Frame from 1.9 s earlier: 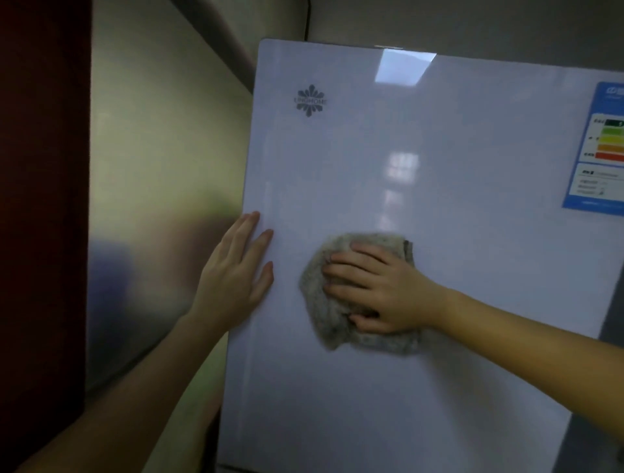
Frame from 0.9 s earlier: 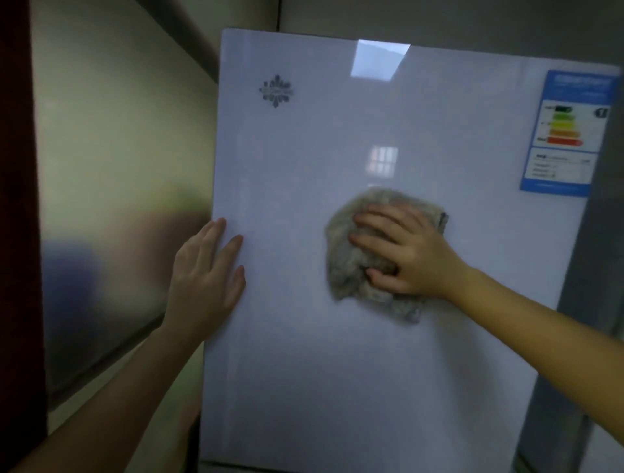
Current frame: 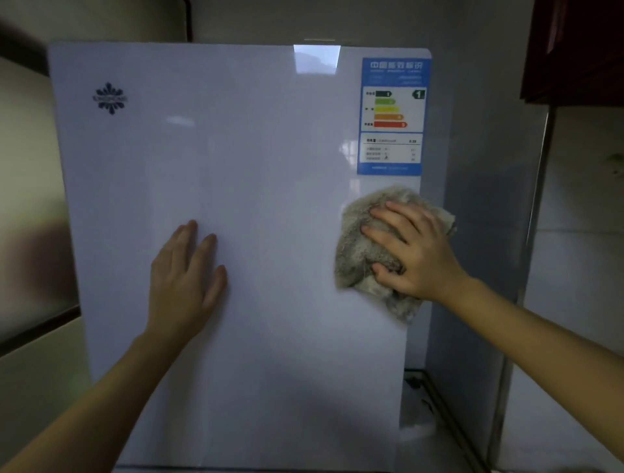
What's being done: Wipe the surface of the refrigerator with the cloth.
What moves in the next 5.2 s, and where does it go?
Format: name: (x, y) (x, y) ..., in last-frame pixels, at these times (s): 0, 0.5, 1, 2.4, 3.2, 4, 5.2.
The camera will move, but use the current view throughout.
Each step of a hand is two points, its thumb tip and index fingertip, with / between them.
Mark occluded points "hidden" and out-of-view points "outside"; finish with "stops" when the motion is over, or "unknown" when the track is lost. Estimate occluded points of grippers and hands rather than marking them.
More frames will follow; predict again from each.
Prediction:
grey cleaning cloth: (388, 250) (377, 274) (315, 374) (164, 337) (150, 414) (236, 419) (346, 423)
left hand: (217, 265)/(204, 236) (219, 268)/(204, 236) (170, 317)/(155, 288) (99, 362)/(92, 331) (83, 422)/(83, 392) (158, 404)/(150, 373) (203, 391)/(193, 359)
right hand: (373, 258)/(368, 221) (361, 282)/(350, 249) (311, 388)/(294, 371) (156, 350)/(142, 325) (140, 425)/(130, 404) (224, 426)/(216, 406) (339, 430)/(324, 402)

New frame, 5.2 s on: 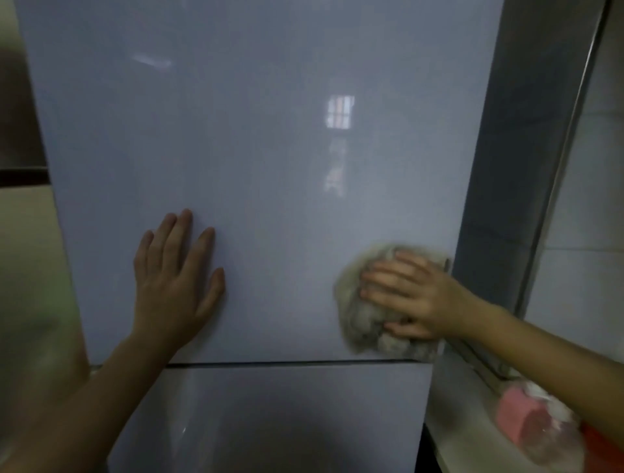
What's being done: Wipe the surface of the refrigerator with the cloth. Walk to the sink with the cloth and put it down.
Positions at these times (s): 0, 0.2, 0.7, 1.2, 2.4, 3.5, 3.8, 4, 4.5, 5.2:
grey cleaning cloth: (388, 302) (420, 187) (389, 326) (385, 238) (361, 439) hidden hidden hidden hidden hidden
left hand: (218, 266)/(203, 228) (221, 260)/(208, 225) (225, 258)/(217, 224) (217, 238)/(209, 206) (211, 429)/(210, 421) outside unknown
right hand: (378, 312)/(362, 282) (405, 195)/(401, 152) (381, 338)/(364, 309) (369, 247)/(359, 210) (356, 424)/(350, 388) unknown

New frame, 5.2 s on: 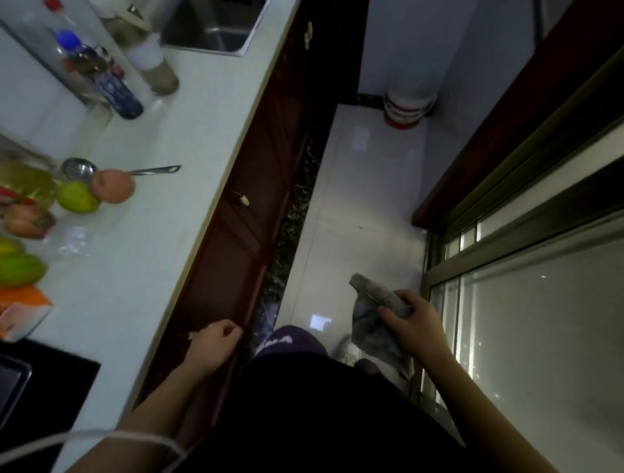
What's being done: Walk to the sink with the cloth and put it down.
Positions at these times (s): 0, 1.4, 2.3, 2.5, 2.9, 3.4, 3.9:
grey cleaning cloth: (378, 320) (424, 44) outside outside outside outside outside
left hand: (241, 331)/(239, 341) (309, 104)/(314, 104) outside outside outside outside outside
right hand: (380, 312)/(385, 301) (424, 35)/(429, 35) outside outside outside outside outside

